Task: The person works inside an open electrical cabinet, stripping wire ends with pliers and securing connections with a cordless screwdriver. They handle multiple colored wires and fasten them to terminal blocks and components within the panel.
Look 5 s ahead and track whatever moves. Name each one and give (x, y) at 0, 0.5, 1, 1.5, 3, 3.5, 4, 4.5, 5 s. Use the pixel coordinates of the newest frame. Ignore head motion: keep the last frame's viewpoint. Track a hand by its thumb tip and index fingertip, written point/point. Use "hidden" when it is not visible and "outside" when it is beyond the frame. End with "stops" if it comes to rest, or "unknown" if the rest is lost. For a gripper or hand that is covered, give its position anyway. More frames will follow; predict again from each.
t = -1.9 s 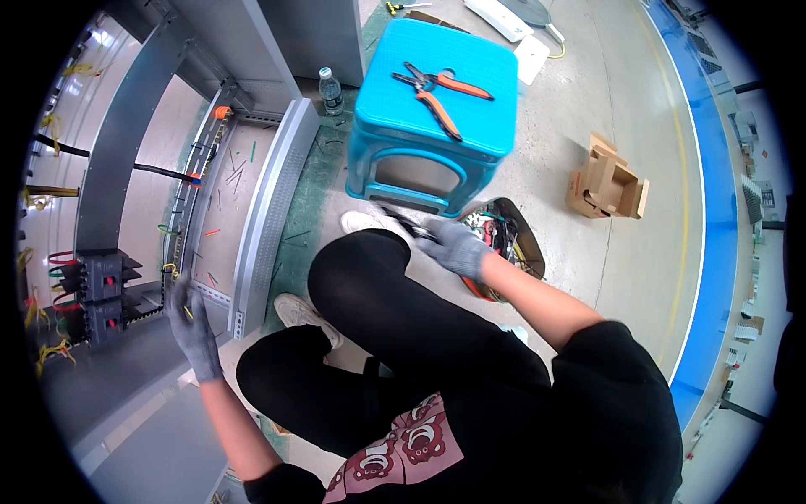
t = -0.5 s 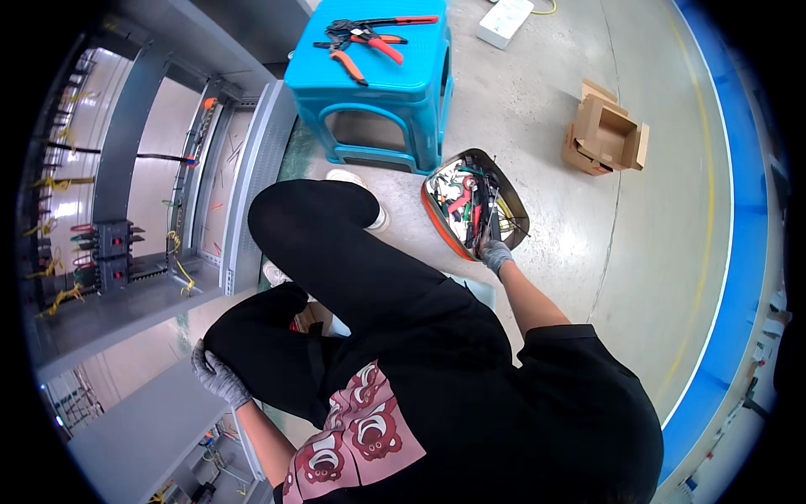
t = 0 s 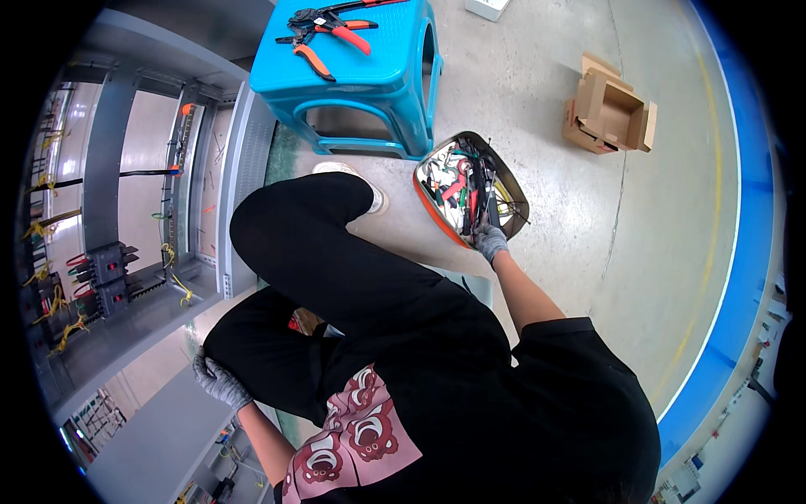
black cordless screwdriver: (490, 212) (496, 207) (496, 203) (492, 196) (197, 235) (210, 243) (219, 235) (222, 232) (213, 241)
left hand: (206, 358)/(200, 349) (213, 361)/(209, 353) (224, 367)/(219, 357) (219, 370)/(215, 361) (235, 297)/(232, 290) (193, 247)/(195, 240) (177, 262)/(181, 245) (182, 256)/(187, 248) (172, 253)/(170, 253)
right hand: (477, 219)/(475, 210) (496, 205)/(493, 198) (490, 213)/(498, 212) (486, 206)/(489, 206) (196, 236)/(209, 239) (214, 247)/(218, 246) (224, 240)/(227, 236) (227, 238)/(230, 233) (218, 248)/(221, 240)

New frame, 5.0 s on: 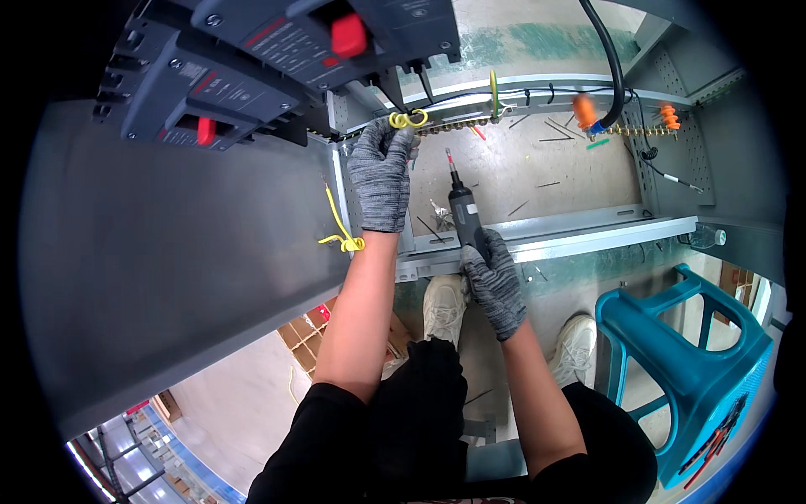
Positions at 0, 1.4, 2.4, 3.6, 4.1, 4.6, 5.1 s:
black cordless screwdriver: (467, 222) (448, 212) (458, 209) (448, 208) (451, 211) stops
coiled yellow wire: (403, 120) (399, 117) (421, 106) (409, 142) stops
left hand: (407, 128)/(402, 119) (388, 132)/(384, 125) (417, 115)/(418, 108) (410, 151)/(412, 148) (426, 138)/(430, 140) stops
right hand: (465, 250)/(473, 235) (444, 236)/(449, 221) (455, 234)/(458, 223) (447, 237)/(447, 219) (448, 240)/(453, 220) (449, 241)/(453, 224) (451, 246)/(454, 223)

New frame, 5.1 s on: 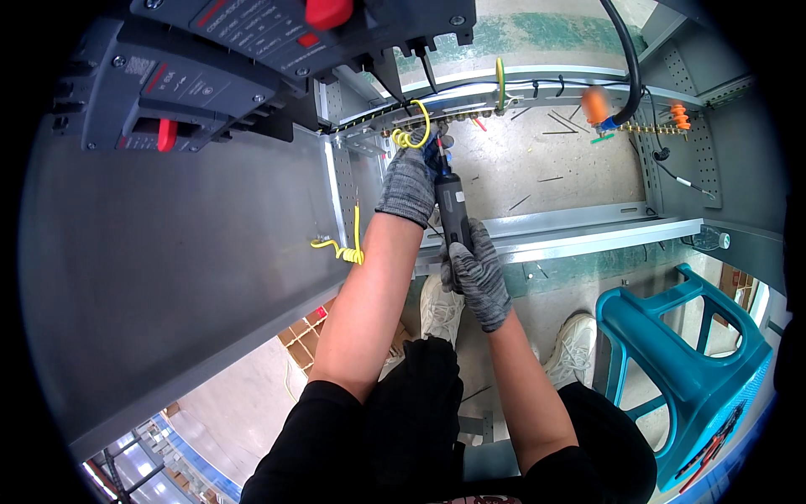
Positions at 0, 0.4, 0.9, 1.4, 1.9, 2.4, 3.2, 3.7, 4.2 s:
black cordless screwdriver: (453, 213) (474, 236) (490, 231) (488, 250) (478, 252) (479, 250) (459, 235) (450, 208) (448, 206)
coiled yellow wire: (404, 137) (404, 137) (404, 137) (403, 113) (401, 106) (402, 107) (402, 118) (406, 122) (411, 124)
small brass screw: (438, 127) (459, 149) (471, 146) (470, 167) (457, 172) (460, 166) (445, 149) (437, 126) (436, 129)
left hand: (424, 127)/(434, 133) (448, 152)/(466, 152) (452, 154)/(468, 142) (435, 166)/(444, 159) (442, 154)/(447, 147) (443, 153)/(444, 140) (432, 154)/(426, 140) (428, 135)/(422, 121) (430, 133)/(421, 121)
right hand: (451, 244)/(455, 220) (469, 269)/(482, 248) (479, 263)/(494, 241) (480, 284)/(492, 260) (473, 287)/(485, 268) (472, 282)/(482, 263) (453, 268)/(467, 247) (441, 236)/(451, 217) (437, 235)/(451, 212)

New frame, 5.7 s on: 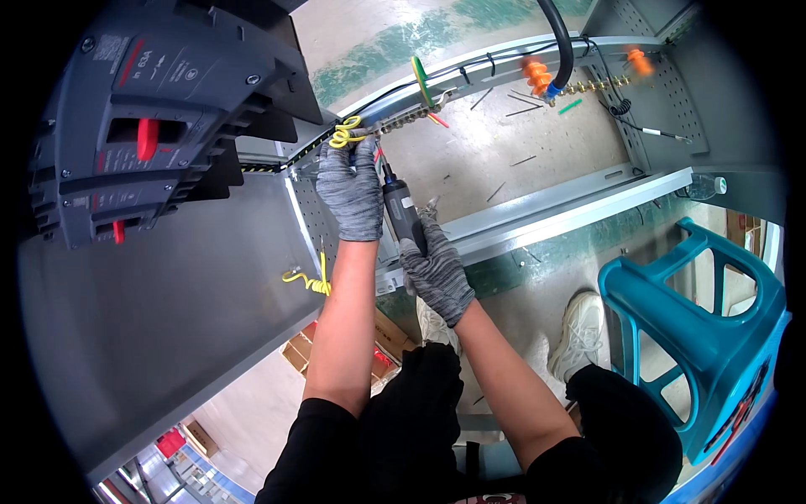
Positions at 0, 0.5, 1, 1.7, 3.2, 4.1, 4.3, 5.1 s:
black cordless screwdriver: (403, 214) (400, 213) (396, 209) (399, 215) (399, 207) (398, 207) (414, 222) (582, 236)
left hand: (363, 142)/(359, 131) (363, 137)/(357, 129) (362, 133)/(356, 127) (359, 134)/(355, 128) (360, 134)/(354, 130) (365, 134)/(359, 130) (361, 132)/(359, 128) (351, 121)/(340, 111)
right hand: (403, 244)/(416, 219) (401, 239)/(414, 227) (391, 239)/(410, 217) (384, 241)/(389, 231) (397, 244)/(418, 206) (393, 246)/(412, 212) (408, 257)/(430, 222) (578, 272)/(586, 231)

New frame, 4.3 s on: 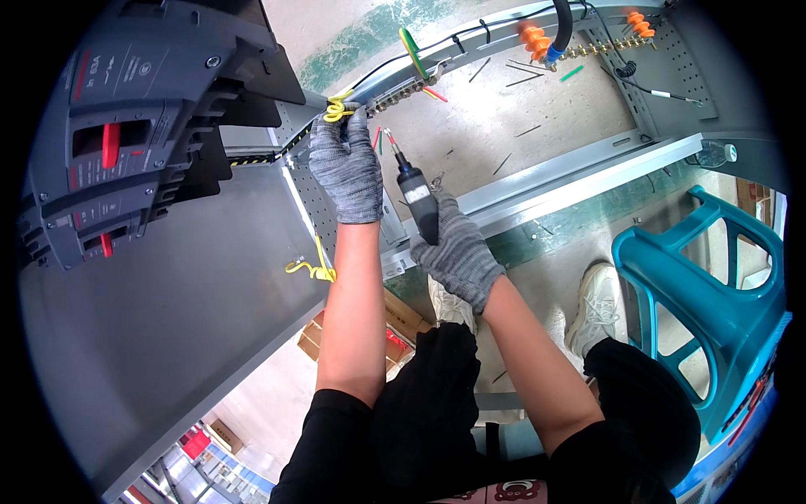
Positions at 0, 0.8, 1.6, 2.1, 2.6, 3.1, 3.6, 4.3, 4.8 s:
black cordless screwdriver: (418, 202) (594, 206) (626, 137) (628, 135) (626, 136) (628, 140) (621, 136) stops
left hand: (355, 114)/(351, 110) (341, 103)/(328, 93) (601, 109)/(600, 99) (609, 99)/(608, 93) (610, 102)/(606, 92) (612, 102)/(611, 94) (594, 96)/(590, 77) (578, 60)/(589, 41) (583, 52)/(591, 42)
right hand: (415, 238)/(435, 200) (592, 244)/(597, 201) (626, 161)/(624, 145) (626, 162)/(625, 145) (628, 158)/(628, 143) (630, 169)/(627, 142) (623, 170)/(620, 151) (616, 172)/(625, 142) (623, 172)/(625, 148)

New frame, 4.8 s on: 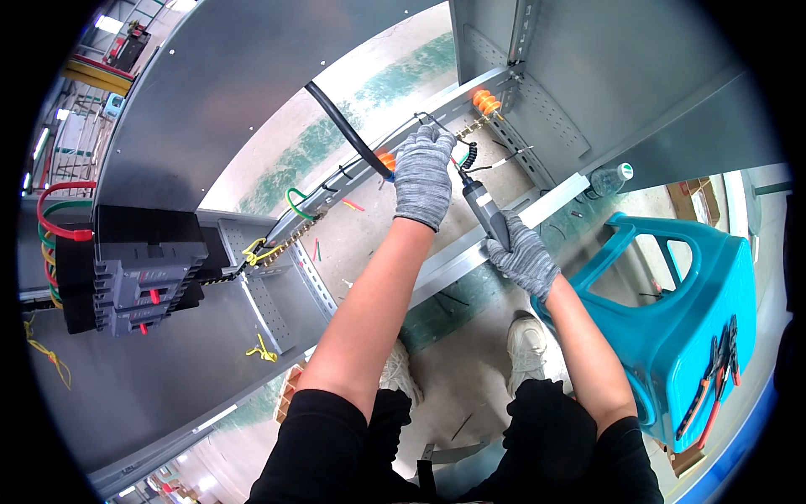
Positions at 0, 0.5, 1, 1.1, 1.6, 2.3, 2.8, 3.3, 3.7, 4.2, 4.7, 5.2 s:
black cordless screwdriver: (486, 212) (485, 214) (488, 211) (488, 212) (487, 213) (495, 213) (491, 225) (488, 245) (495, 230) (556, 231) (519, 225) (495, 222)
coiled black wire: (469, 155) (469, 155) (469, 155) (469, 155) (469, 155) (469, 155) (469, 155) (469, 155) (469, 155) (469, 155) (408, 110) (419, 115)
small brass screw: hidden hidden hidden hidden hidden (459, 140) (435, 152) (431, 172) (454, 141) (557, 131) (498, 137) (462, 140)
left hand: (437, 152)/(446, 138) (439, 155)/(443, 142) (448, 152)/(445, 139) (450, 152)/(445, 139) (447, 154)/(449, 142) (451, 148)/(450, 136) (426, 139)/(427, 128) (436, 158)/(441, 156) (450, 137)/(452, 115) (476, 188)/(493, 178) (441, 112)/(448, 111) (454, 128)/(456, 127)
right hand: (492, 242)/(499, 218) (491, 244)/(496, 221) (492, 245)/(497, 224) (491, 243)/(498, 218) (492, 248)/(499, 218) (495, 254)/(508, 218) (497, 267)/(507, 224) (487, 291)/(493, 249) (480, 280)/(500, 233) (529, 275)/(543, 232) (505, 261)/(516, 237) (485, 253)/(498, 235)

